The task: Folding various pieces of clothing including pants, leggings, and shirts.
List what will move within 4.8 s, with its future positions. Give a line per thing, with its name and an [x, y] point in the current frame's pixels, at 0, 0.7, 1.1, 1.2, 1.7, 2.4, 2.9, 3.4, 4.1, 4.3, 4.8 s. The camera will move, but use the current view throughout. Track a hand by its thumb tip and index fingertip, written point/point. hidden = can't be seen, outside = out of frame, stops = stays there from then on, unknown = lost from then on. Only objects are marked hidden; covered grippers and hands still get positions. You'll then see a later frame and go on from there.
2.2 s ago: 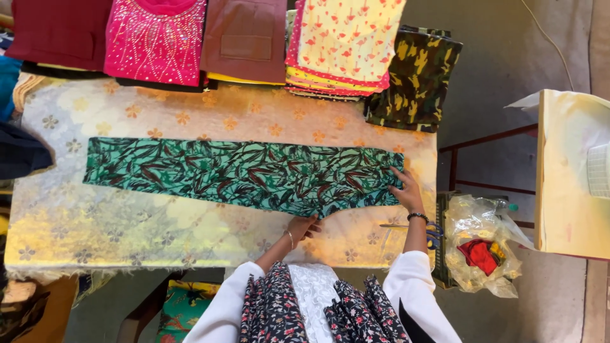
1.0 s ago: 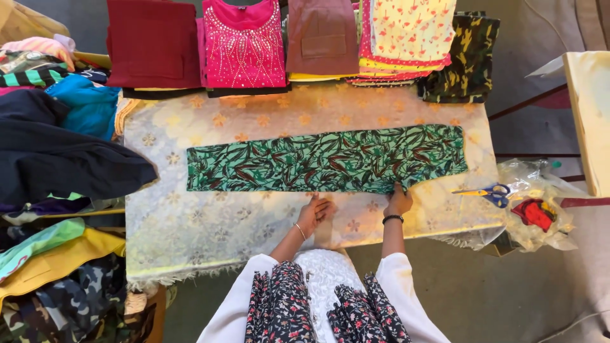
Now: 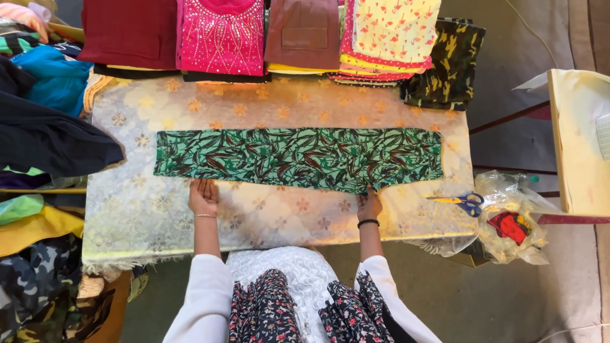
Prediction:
green leaf-print leggings: [305, 157] [305, 159] [306, 160] [305, 163] [323, 160] [336, 156] [337, 161] [340, 163] [323, 153] [302, 144] [274, 139]
left hand: [191, 177]/[199, 176] [186, 161]/[181, 160] [183, 167]/[179, 164] [182, 167]/[178, 166] [239, 158]/[237, 158] [264, 167]/[262, 154] [256, 156]/[248, 138] [252, 147]/[239, 144] [238, 158]/[231, 131] [214, 149]/[204, 120] [184, 143]/[178, 120]
right hand: [369, 186]/[371, 189] [369, 186]/[368, 190] [372, 195]/[377, 197] [371, 197]/[377, 198] [335, 168]/[332, 162] [303, 150]/[317, 142] [287, 151]/[294, 132] [328, 132]/[332, 122] [321, 126]/[321, 121] [302, 113]/[300, 109] [271, 123]/[268, 104]

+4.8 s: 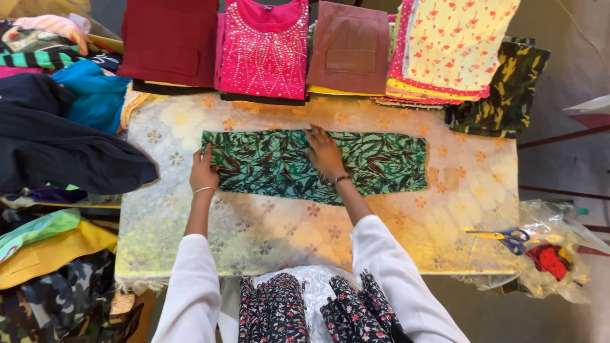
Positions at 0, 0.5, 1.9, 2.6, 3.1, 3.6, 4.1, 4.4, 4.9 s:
green leaf-print leggings: [310, 166] [312, 164] [322, 175] [351, 170] [355, 171] [347, 176] stops
left hand: [217, 167]/[212, 144] [282, 197]/[281, 192] [214, 181]/[186, 181] [333, 201]/[333, 189] [333, 203]/[332, 188] [266, 166]/[274, 158] [258, 163]/[274, 161] [282, 165]/[271, 155] [309, 179]/[308, 160]
right hand: [307, 150]/[305, 131] [406, 174]/[427, 172] [289, 179]/[303, 156] [336, 165]/[328, 169] [349, 168]/[359, 158] [298, 164]/[300, 143] [325, 166]/[324, 153] [341, 170]/[349, 158] [342, 174]/[356, 156]

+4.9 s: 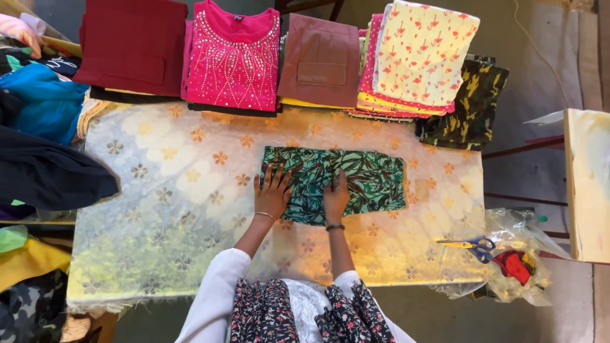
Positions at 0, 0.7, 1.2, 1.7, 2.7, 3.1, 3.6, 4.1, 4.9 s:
green leaf-print leggings: [330, 181] [337, 183] [358, 181] [366, 185] [382, 183] [353, 203] [282, 228] [316, 217] [447, 42]
left hand: [291, 188]/[291, 169] [280, 190]/[257, 175] [342, 220]/[342, 199] [328, 262]/[335, 238] [297, 261]/[298, 252] [271, 249]/[276, 246] [251, 226]/[259, 227] [285, 212]/[286, 202] [374, 67]/[370, 56]
right hand: [323, 183]/[338, 166] [314, 174]/[327, 157] [333, 178]/[337, 168] [392, 182]/[391, 175] [385, 186]/[387, 188] [367, 191]/[366, 181] [309, 222]/[306, 215] [339, 207]/[337, 186] [455, 64]/[468, 40]

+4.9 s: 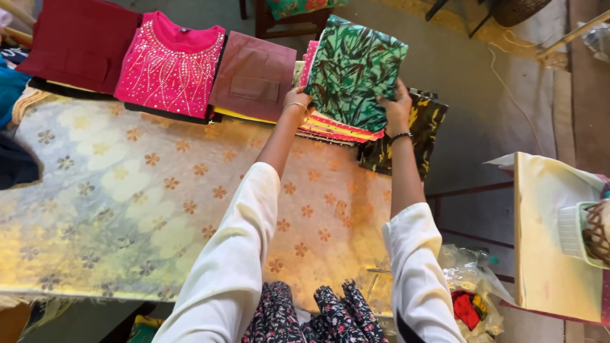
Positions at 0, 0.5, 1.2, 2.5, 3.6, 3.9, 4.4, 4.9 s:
green leaf-print leggings: [356, 74] [368, 92] stops
pink polka-dot pants: hidden outside outside [36, 292] [209, 213] [224, 206] [225, 207] [193, 226]
left hand: [312, 97]/[309, 86] [255, 217]/[258, 201] outside outside [96, 208]/[90, 196] [202, 262]/[203, 258] [258, 303]/[259, 281] [266, 312]/[270, 282]
right hand: [377, 97]/[390, 74] [366, 162]/[382, 155] [299, 219]/[316, 212] [146, 276]/[137, 261] [375, 234]/[381, 226] [356, 243]/[360, 233] [329, 229]/[336, 212] [292, 318]/[279, 309]

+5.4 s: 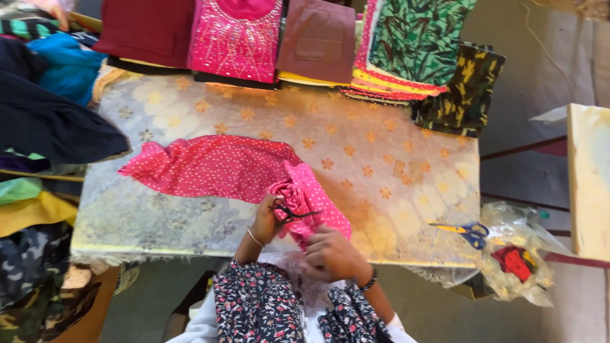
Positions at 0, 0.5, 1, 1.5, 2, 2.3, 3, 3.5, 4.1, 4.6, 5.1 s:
pink polka-dot pants: [253, 171] [247, 175] [279, 188] [331, 152] [297, 148] [297, 151] [306, 192] [282, 208] [285, 201] [284, 204] [287, 196]
left hand: [279, 195]/[290, 197] [313, 229]/[312, 219] [251, 176]/[253, 149] [85, 98]/[103, 38] [115, 201]/[145, 174] [168, 186]/[143, 178] [159, 173]/[149, 176] [133, 190]/[121, 192] [174, 154]/[128, 142] [155, 150]/[153, 151] [156, 139]/[153, 141]
right hand: [303, 271]/[323, 268] [328, 235]/[315, 225] [379, 221]/[376, 211] [396, 171]/[390, 165] [434, 188]/[428, 186] [404, 189]/[423, 185] [426, 208]/[439, 203] [432, 214]/[438, 215] [404, 170]/[426, 161] [406, 172]/[410, 175] [440, 164]/[441, 166]

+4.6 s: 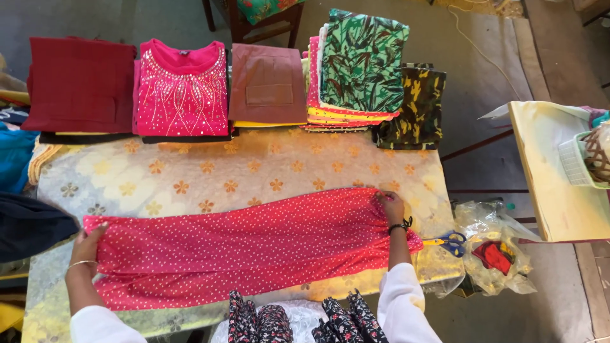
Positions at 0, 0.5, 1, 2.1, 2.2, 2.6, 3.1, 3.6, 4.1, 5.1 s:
pink polka-dot pants: [259, 248] [260, 239] [266, 222] [292, 205] [292, 204] [293, 204] [290, 207] [288, 204] [286, 215] [285, 218]
left hand: [107, 224]/[105, 224] [106, 211]/[103, 214] [108, 182]/[106, 183] [250, 283]/[252, 276] [247, 275]/[246, 270] [309, 251]/[306, 236] [329, 251]/[324, 248] [351, 209]/[350, 211] [313, 221]/[318, 225] [123, 216]/[122, 219]
right hand: [375, 193]/[380, 195] [405, 180]/[407, 181] [412, 163]/[413, 165] [321, 251]/[320, 246] [325, 259]/[324, 254] [413, 220]/[431, 215] [428, 230]/[433, 227] [400, 200]/[411, 201] [402, 203]/[414, 202] [410, 212]/[423, 213]

